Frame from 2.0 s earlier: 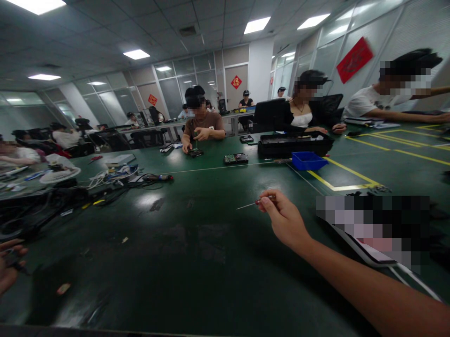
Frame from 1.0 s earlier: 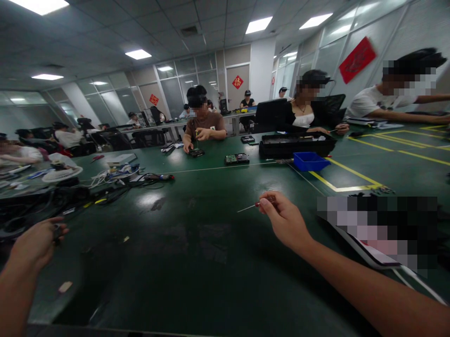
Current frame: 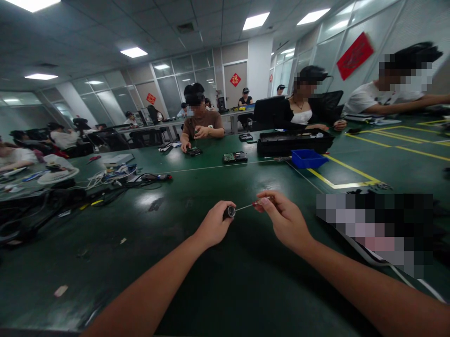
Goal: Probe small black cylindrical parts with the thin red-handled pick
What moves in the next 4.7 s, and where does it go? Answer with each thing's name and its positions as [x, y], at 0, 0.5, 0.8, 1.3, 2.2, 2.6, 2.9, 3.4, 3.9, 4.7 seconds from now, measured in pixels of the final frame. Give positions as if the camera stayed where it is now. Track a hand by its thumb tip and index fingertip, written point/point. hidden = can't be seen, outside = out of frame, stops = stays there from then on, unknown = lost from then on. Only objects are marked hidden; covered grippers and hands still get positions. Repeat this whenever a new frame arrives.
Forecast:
thin red-handled pick: [254, 204] [254, 203] [254, 202] [255, 203] [259, 200] [254, 204] [254, 204] [255, 202] [258, 200] [263, 195]
left hand: [231, 217]/[237, 208] [233, 215]/[235, 202] [233, 215]/[236, 202] [234, 216]/[235, 201] [235, 216]/[238, 202] [234, 217]/[238, 204] [233, 215]/[237, 203] [233, 215]/[236, 203] [233, 216]/[235, 202] [247, 214]/[244, 207]
right hand: [261, 199]/[255, 197] [261, 199]/[256, 198] [260, 197]/[256, 198] [259, 199]/[255, 200] [266, 189]/[262, 195] [258, 196]/[255, 199] [258, 196]/[255, 199] [258, 194]/[256, 200] [264, 193]/[260, 196] [274, 191]/[269, 191]

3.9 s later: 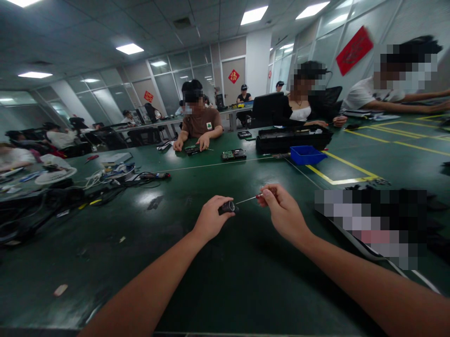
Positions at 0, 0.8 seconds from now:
left hand: [232, 214]/[234, 200] [245, 211]/[243, 204]
right hand: [263, 190]/[259, 193] [272, 187]/[267, 187]

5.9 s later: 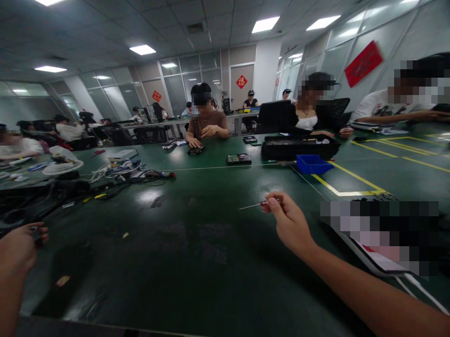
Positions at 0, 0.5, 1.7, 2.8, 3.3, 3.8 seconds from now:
right hand: [269, 198]/[265, 199] [267, 199]/[263, 200] [267, 201]/[261, 200] [263, 201]/[262, 208] [264, 202]/[257, 205] [262, 201]/[260, 202]

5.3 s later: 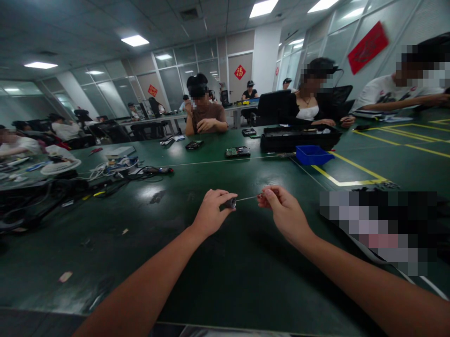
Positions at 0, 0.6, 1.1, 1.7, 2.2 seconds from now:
thin red-handled pick: [257, 197] [255, 198] [258, 197] [264, 192] [265, 191]
left hand: [233, 208]/[237, 196] [234, 209]/[238, 196] [235, 211]/[236, 197] [237, 203]/[236, 193] [255, 209]/[255, 202]
right hand: [263, 189]/[260, 192] [261, 192]/[257, 194] [265, 190]/[261, 193] [274, 187]/[274, 183] [274, 187]/[272, 185]

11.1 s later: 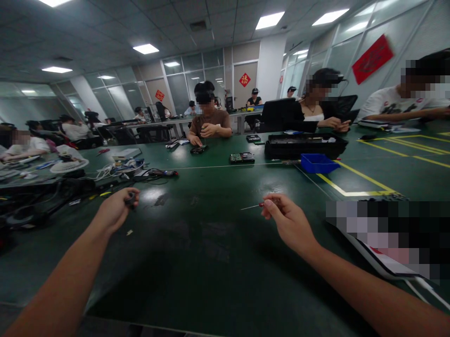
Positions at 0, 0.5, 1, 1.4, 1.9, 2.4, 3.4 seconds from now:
thin red-handled pick: [260, 205] [262, 217] [258, 206] [258, 205] [260, 205] [258, 209] [261, 205]
small black cylindrical part: [130, 200] [234, 208] [230, 209] [232, 210] stops
left hand: [132, 199]/[137, 192] [232, 206]/[240, 208] [234, 215]/[237, 205] [237, 216]/[238, 203] stops
right hand: [265, 201]/[261, 200] [260, 204]/[264, 214] [267, 202]/[262, 199] [265, 203]/[261, 201] [267, 201]/[262, 203] [262, 209]/[256, 208] [269, 196]/[264, 200]

